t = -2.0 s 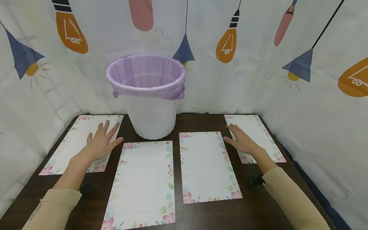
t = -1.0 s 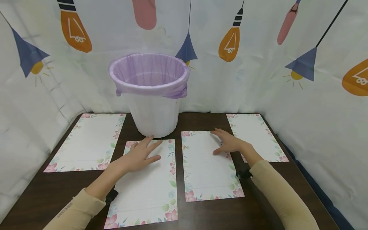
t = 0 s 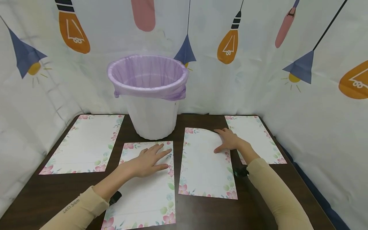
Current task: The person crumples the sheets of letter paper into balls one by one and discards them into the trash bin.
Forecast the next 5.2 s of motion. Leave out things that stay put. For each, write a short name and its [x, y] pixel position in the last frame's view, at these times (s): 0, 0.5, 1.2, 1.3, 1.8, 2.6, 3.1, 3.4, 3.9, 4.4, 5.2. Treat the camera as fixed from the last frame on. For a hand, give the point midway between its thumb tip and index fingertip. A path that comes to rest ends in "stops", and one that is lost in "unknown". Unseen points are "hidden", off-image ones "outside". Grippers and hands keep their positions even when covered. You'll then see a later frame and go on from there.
floral-bordered letter paper sheet: [206, 161] [206, 158] [203, 162] [203, 164] [202, 164] [201, 165] [202, 158] [202, 150] [201, 144] [197, 143] [193, 143]
left hand: [163, 159] [163, 162] [163, 165] [163, 166] [164, 165] [160, 168] [163, 162] [166, 158] [165, 150] [163, 147] [163, 147]
right hand: [209, 141] [211, 140] [213, 133] [214, 134] [219, 136] [220, 142] [224, 136] [227, 131] [228, 128] [225, 127] [213, 124]

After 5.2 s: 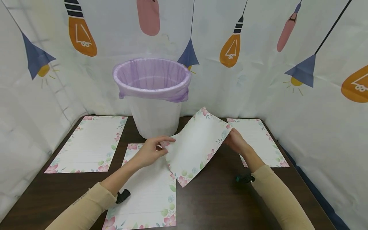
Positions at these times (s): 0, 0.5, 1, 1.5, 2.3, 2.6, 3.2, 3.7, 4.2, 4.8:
floral-bordered letter paper sheet: [195, 144] [195, 148] [191, 151] [191, 150] [193, 145] [191, 145] [186, 146] [182, 147] [182, 148] [183, 150]
left hand: [165, 148] [163, 147] [162, 143] [158, 134] [174, 145] [178, 144] [174, 139] [171, 139] stops
right hand: [215, 126] [209, 124] [197, 130] [197, 129] [195, 127] [189, 125] [191, 123] [189, 138] [186, 147] [184, 149]

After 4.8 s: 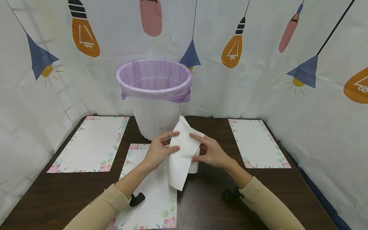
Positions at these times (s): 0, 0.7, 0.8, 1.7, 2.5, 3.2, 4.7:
floral-bordered letter paper sheet: [185, 150] [186, 150] [186, 148] [187, 142] [182, 139] stops
left hand: [174, 142] [177, 143] [177, 143] [181, 144] [176, 140] [173, 135] [174, 130]
right hand: [185, 149] [187, 150] [187, 150] [188, 143] [184, 141] stops

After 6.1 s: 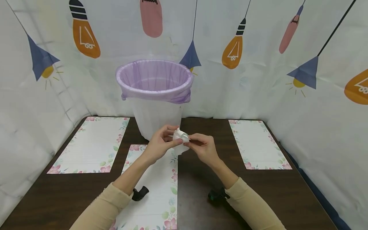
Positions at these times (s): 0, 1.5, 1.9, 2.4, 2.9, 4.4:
left hand: [175, 136] [166, 134] [170, 137] [173, 133] [175, 137] [173, 134]
right hand: [179, 143] [175, 150] [179, 147] [183, 143] [183, 140] [177, 140]

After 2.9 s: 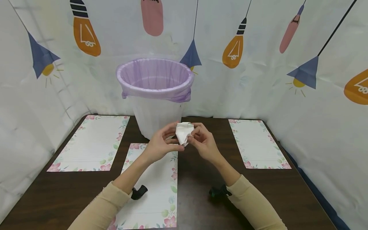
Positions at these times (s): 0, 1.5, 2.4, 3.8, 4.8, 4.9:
floral-bordered letter paper sheet: [184, 133] [181, 136] [180, 133] [181, 133] [177, 138] [177, 138]
right hand: [183, 139] [177, 139] [181, 136] [178, 135] [176, 140] [175, 141]

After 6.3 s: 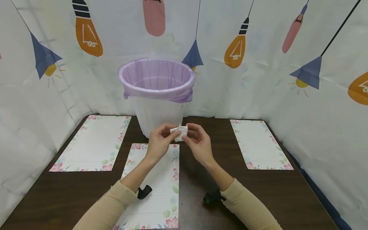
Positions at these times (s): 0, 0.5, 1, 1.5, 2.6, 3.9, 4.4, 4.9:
floral-bordered letter paper sheet: [179, 133] [182, 132] [190, 124] [205, 106] [195, 76] [181, 70] hidden hidden
left hand: [173, 131] [176, 132] [166, 125] [133, 100] [111, 76] [114, 78] [110, 87] [127, 123]
right hand: [179, 132] [180, 132] [190, 124] [204, 105] [193, 73] [176, 67] [187, 82] [187, 123]

